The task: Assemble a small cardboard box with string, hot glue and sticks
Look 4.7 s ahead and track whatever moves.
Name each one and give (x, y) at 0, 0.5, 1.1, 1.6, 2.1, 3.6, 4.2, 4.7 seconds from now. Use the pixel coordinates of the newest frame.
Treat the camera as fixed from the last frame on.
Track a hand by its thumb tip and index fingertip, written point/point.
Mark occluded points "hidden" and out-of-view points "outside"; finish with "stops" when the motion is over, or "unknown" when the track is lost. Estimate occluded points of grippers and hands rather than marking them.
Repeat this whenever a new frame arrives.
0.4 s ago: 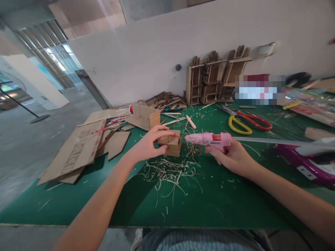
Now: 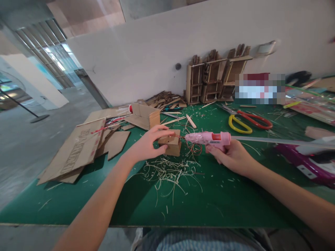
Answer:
small cardboard box: (171, 142) (171, 142) (170, 143) (170, 143) (170, 142) (173, 138) (176, 147) (176, 148)
pink hot glue gun: (210, 139) (210, 139) (209, 139) (209, 140) (209, 139) (198, 121) (193, 106) (186, 111)
left hand: (167, 146)/(175, 134) (166, 146)/(174, 134) (166, 146)/(174, 134) (166, 146)/(174, 135) (166, 146)/(174, 134) (171, 143)/(170, 124) (172, 149)/(174, 124) (173, 154)/(181, 132)
right hand: (206, 147)/(218, 158) (205, 147)/(217, 157) (205, 147)/(218, 157) (205, 147)/(219, 159) (206, 147)/(217, 158) (186, 137)/(192, 130) (183, 122)/(186, 117) (179, 124)/(182, 120)

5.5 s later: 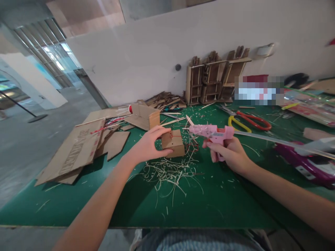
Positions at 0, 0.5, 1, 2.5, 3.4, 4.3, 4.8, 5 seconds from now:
pink hot glue gun: (214, 133) (210, 138) (211, 138) (197, 130) (198, 129) (197, 132) stops
left hand: (172, 151)/(174, 132) (170, 149)/(171, 133) (171, 150)/(171, 134) (170, 151)/(171, 137) (169, 152)/(171, 138) stops
right hand: (205, 142)/(205, 147) (205, 149)/(210, 155) (205, 148)/(211, 153) (195, 143)/(205, 148) stops

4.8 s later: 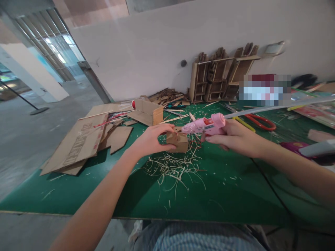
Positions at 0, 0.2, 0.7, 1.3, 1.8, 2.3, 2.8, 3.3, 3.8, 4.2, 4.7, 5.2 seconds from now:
right hand: (203, 139)/(211, 142) (203, 140)/(211, 142) (204, 139)/(217, 144) (203, 137)/(214, 141) (204, 137)/(217, 140) (206, 137)/(217, 139) (206, 138)/(218, 139) (205, 139)/(214, 142) unknown

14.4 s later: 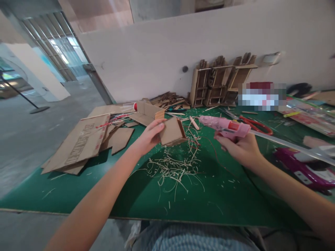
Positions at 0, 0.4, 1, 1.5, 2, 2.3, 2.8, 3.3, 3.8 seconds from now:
small cardboard box: (172, 132) (170, 134) (168, 137) (168, 138) (167, 136) stops
pink hot glue gun: (225, 128) (210, 138) (197, 146) (191, 148) (192, 149) (191, 148) (193, 148) (191, 148) (195, 147)
right hand: (215, 136)/(216, 135) (207, 146)/(205, 134) (201, 152)/(197, 140) (199, 149)/(194, 143) (202, 149)/(192, 140) (201, 148)/(199, 145) (203, 145)/(196, 141) (201, 146)/(196, 142) (207, 143)/(198, 140)

